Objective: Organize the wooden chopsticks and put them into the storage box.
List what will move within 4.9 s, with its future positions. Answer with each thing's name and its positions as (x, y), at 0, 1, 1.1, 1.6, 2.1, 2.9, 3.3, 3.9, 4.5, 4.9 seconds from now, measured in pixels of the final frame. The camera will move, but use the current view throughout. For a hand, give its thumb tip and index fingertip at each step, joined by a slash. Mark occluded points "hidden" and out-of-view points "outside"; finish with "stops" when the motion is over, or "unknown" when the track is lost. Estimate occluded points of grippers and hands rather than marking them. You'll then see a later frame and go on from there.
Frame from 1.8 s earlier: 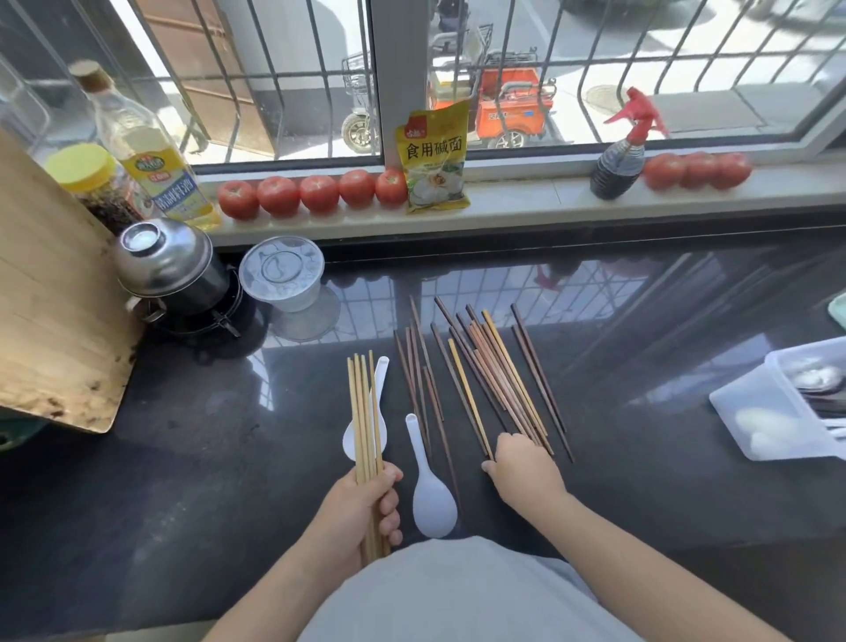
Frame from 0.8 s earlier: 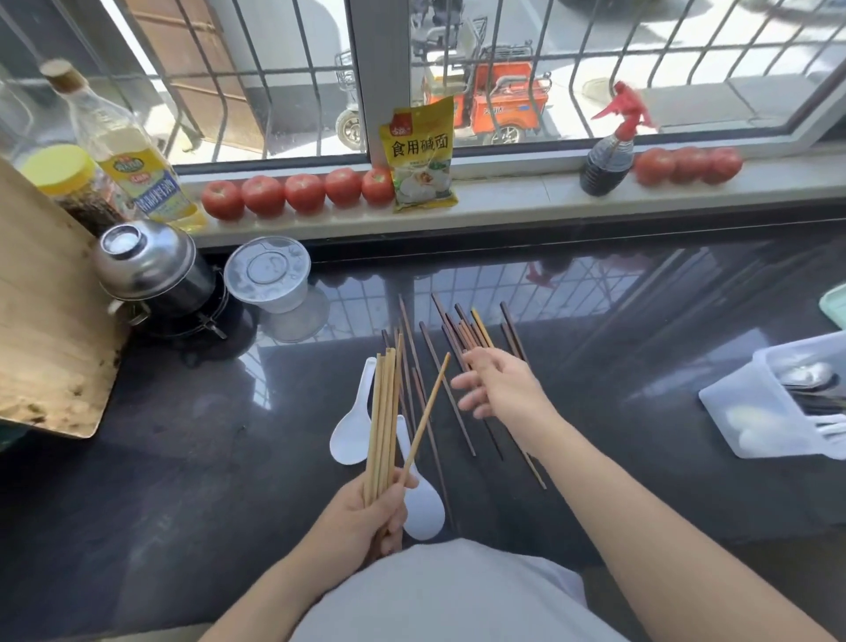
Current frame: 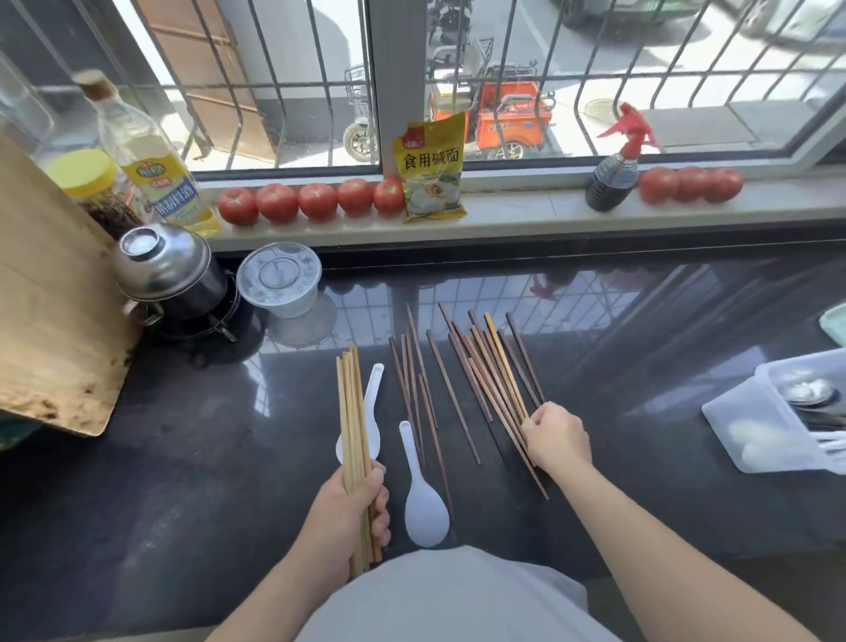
bundle of wooden chopsticks: (357, 459) (309, 473) (293, 486) (285, 507) (296, 518) (342, 454) (370, 444) (366, 451) (361, 466) (367, 468)
white plastic rice spoon: (422, 495) (422, 495) (412, 502) (330, 509) (330, 509) (330, 509) hidden hidden hidden hidden
pair of dark brown chopsticks: (403, 387) (403, 387) (403, 387) (403, 387) (402, 409) (478, 411) (418, 438) (372, 440) hidden hidden
left hand: (383, 469)/(385, 475) (333, 478)/(338, 476) (318, 485)/(321, 488) (309, 505)/(312, 513) (316, 519)/(322, 527) (362, 462)/(364, 475) (388, 455)/(400, 443) (397, 475)/(393, 466) (386, 488)/(393, 484) (392, 493)/(405, 480)
right hand: (534, 420)/(534, 428) (423, 481)/(423, 465) (433, 525)/(424, 495) (407, 429)/(417, 422) (405, 424)/(407, 424) (465, 382)/(455, 419) (397, 388)/(406, 419) (348, 410)/(348, 428) (384, 334)/(373, 346) (404, 335)/(390, 339)

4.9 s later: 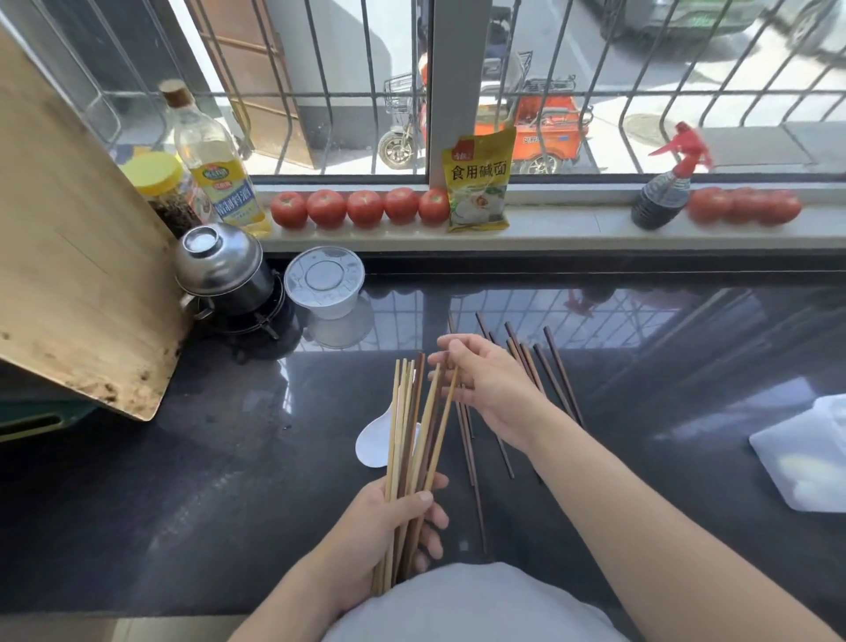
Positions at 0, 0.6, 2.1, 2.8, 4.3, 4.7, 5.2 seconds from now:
bundle of wooden chopsticks: (410, 473) (405, 470) (422, 454) (412, 445) (388, 448) (403, 382) (428, 413)
pair of dark brown chopsticks: (469, 447) (469, 447) (474, 502) (446, 456) hidden hidden hidden
few reddish-brown chopsticks: (526, 368) (526, 368) (526, 368) (526, 368) (560, 392) (495, 467) (459, 446)
left hand: (434, 500)/(446, 488) (415, 508)/(406, 518) (436, 503)/(446, 508) (444, 463)/(447, 443) (426, 476)/(422, 474) (425, 428)/(416, 456) (457, 459)/(451, 433)
right hand: (451, 343)/(436, 347) (435, 325)/(413, 353) (475, 497)/(469, 522) (457, 313)/(452, 308) (585, 450)/(583, 460) (534, 484)/(543, 499) (521, 332)/(532, 294)

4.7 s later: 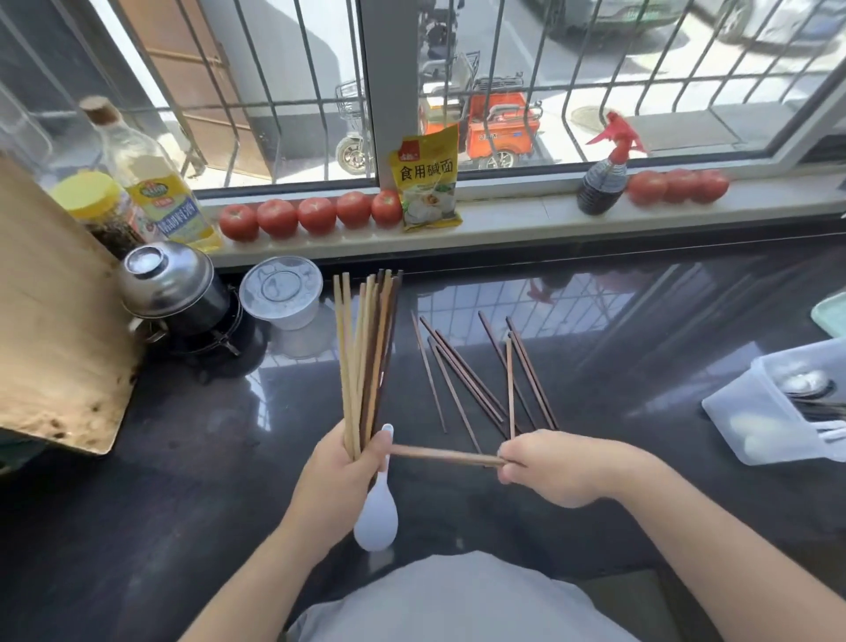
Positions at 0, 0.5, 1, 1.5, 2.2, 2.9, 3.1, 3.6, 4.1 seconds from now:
bundle of wooden chopsticks: (362, 384) (390, 413) (405, 454) (383, 430) (409, 446) (412, 524) (414, 518) (342, 505) (367, 463)
few reddish-brown chopsticks: (452, 457) (404, 434) hidden hidden hidden hidden hidden hidden hidden
light brown wooden chopstick: (510, 401) (510, 401) (512, 408) (510, 396) (431, 426) hidden hidden hidden hidden
pair of dark reddish chopsticks: (531, 376) (531, 376) (531, 376) (531, 376) (531, 376) (531, 376) (531, 376) (528, 367) (547, 388)
left hand: (388, 428)/(382, 456) (422, 454)/(415, 429) (432, 493)/(432, 473) (415, 454)/(416, 466) (433, 497)/(427, 479) (438, 606)/(441, 534) (446, 595)/(440, 527) (378, 501)/(365, 503) (400, 466)/(392, 474)
right hand: (500, 469)/(510, 483) (473, 323)/(482, 285) (506, 426)/(517, 430) (517, 420)/(499, 390) (456, 328)/(448, 356) (389, 368)/(374, 394) (388, 394)/(393, 435) (534, 404)/(551, 395) (559, 428)/(570, 411)

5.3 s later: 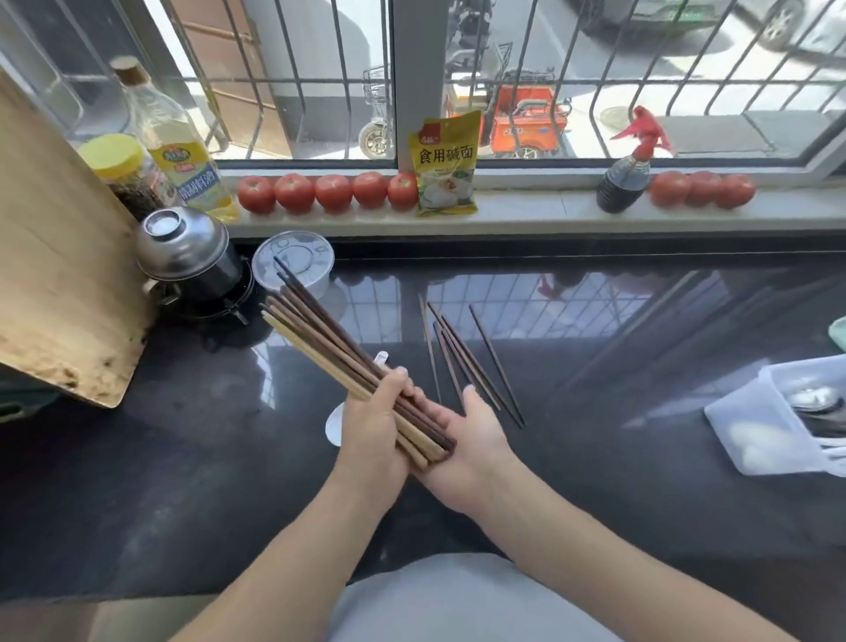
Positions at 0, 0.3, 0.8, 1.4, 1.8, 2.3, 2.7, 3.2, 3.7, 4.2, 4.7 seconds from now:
bundle of wooden chopsticks: (360, 373) (341, 380) (321, 419) (339, 411) (350, 410) (373, 403) (396, 395) (394, 396) (413, 400) (436, 404) (443, 426)
small bunch of dark chopsticks: (467, 360) (467, 360) (452, 349) (492, 358) (516, 383) (461, 377) (439, 382) (428, 379) (438, 386) (454, 389) (464, 391)
left hand: (411, 374)/(403, 376) (387, 418)/(381, 413) (352, 457)/(349, 446) (368, 447)/(365, 437) (375, 445)/(373, 440) (404, 437)/(405, 429) (447, 424)/(447, 406) (435, 427)/(436, 401) (449, 440)/(451, 429) (467, 459)/(460, 435) (470, 494)/(469, 463)
right hand: (466, 387)/(402, 407) (426, 416)/(427, 426) (422, 370)/(470, 336) (496, 388)/(494, 364) (515, 397)/(498, 381) (447, 389)/(452, 405) (427, 402)/(424, 394) (424, 388)/(417, 388) (420, 261)/(469, 238) (438, 268)/(445, 264) (459, 283)/(450, 265)

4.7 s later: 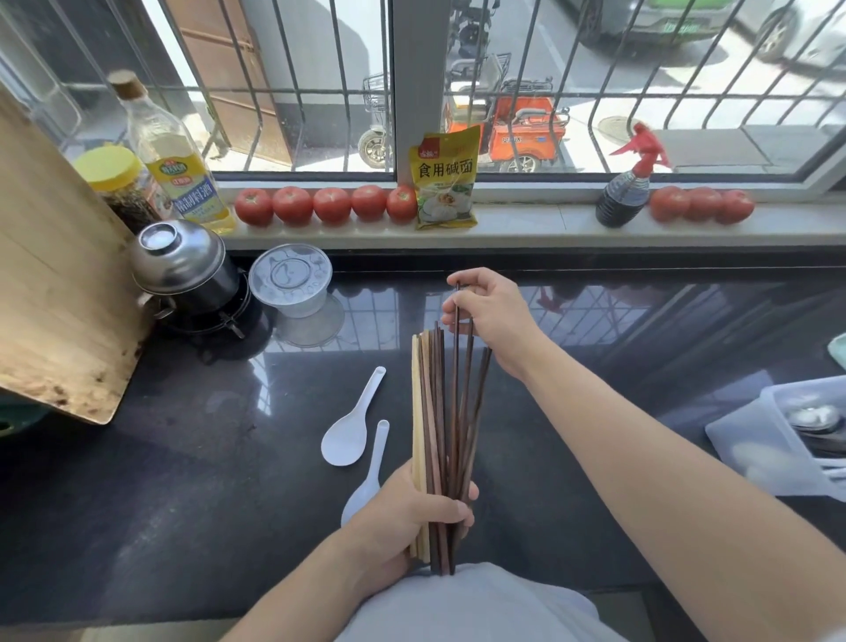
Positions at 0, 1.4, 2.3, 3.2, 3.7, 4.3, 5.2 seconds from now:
bundle of wooden chopsticks: (442, 450) (456, 484) (660, 471) outside outside (810, 436) (827, 425)
dark brown wooden chopstick: hidden hidden hidden hidden outside (830, 442) hidden
left hand: (469, 524)/(468, 489) (482, 541)/(473, 534) (689, 548)/(672, 514) outside outside outside/(834, 457) outside
right hand: (459, 302)/(449, 284) (486, 357)/(467, 360) (776, 393)/(759, 389) outside outside outside outside

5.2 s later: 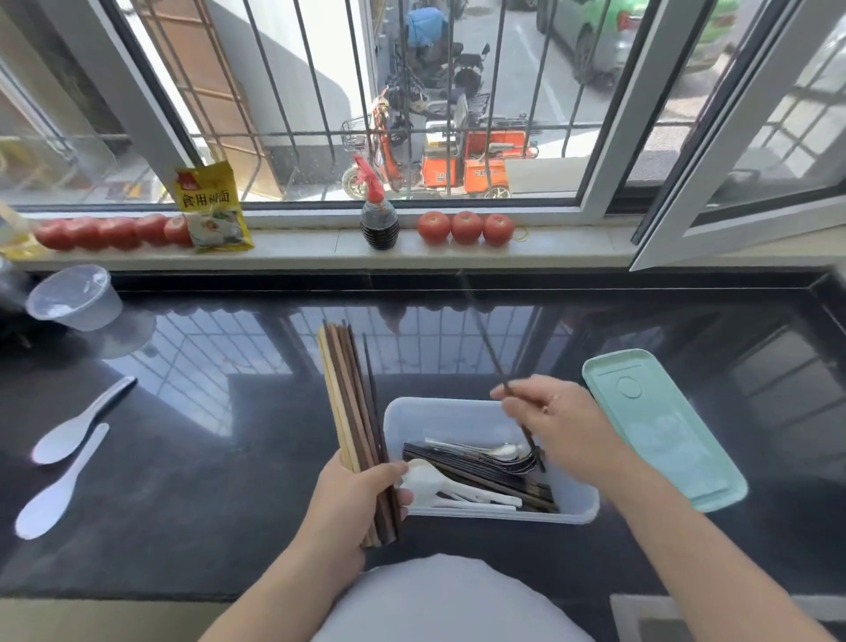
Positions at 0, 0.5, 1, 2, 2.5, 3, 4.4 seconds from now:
bundle of wooden chopsticks: (358, 432) (361, 430) (388, 424) (403, 429) (345, 430) (364, 431) (385, 423)
dark brown wooden chopstick: (504, 377) (381, 425) hidden hidden hidden hidden hidden
dark brown wooden chopstick: hidden hidden hidden (430, 422) (374, 421) (394, 430) hidden
left hand: (407, 470)/(392, 459) (406, 463)/(389, 454) (432, 471)/(421, 461) (448, 468)/(440, 454) (392, 456)/(382, 452) (404, 462)/(397, 461) (426, 459)/(428, 449)
right hand: (503, 397)/(491, 403) (494, 476)/(505, 477) (485, 384)/(467, 398) (420, 443)/(415, 450) (512, 467)/(529, 477) (466, 447)/(476, 458) (428, 435)/(416, 441)

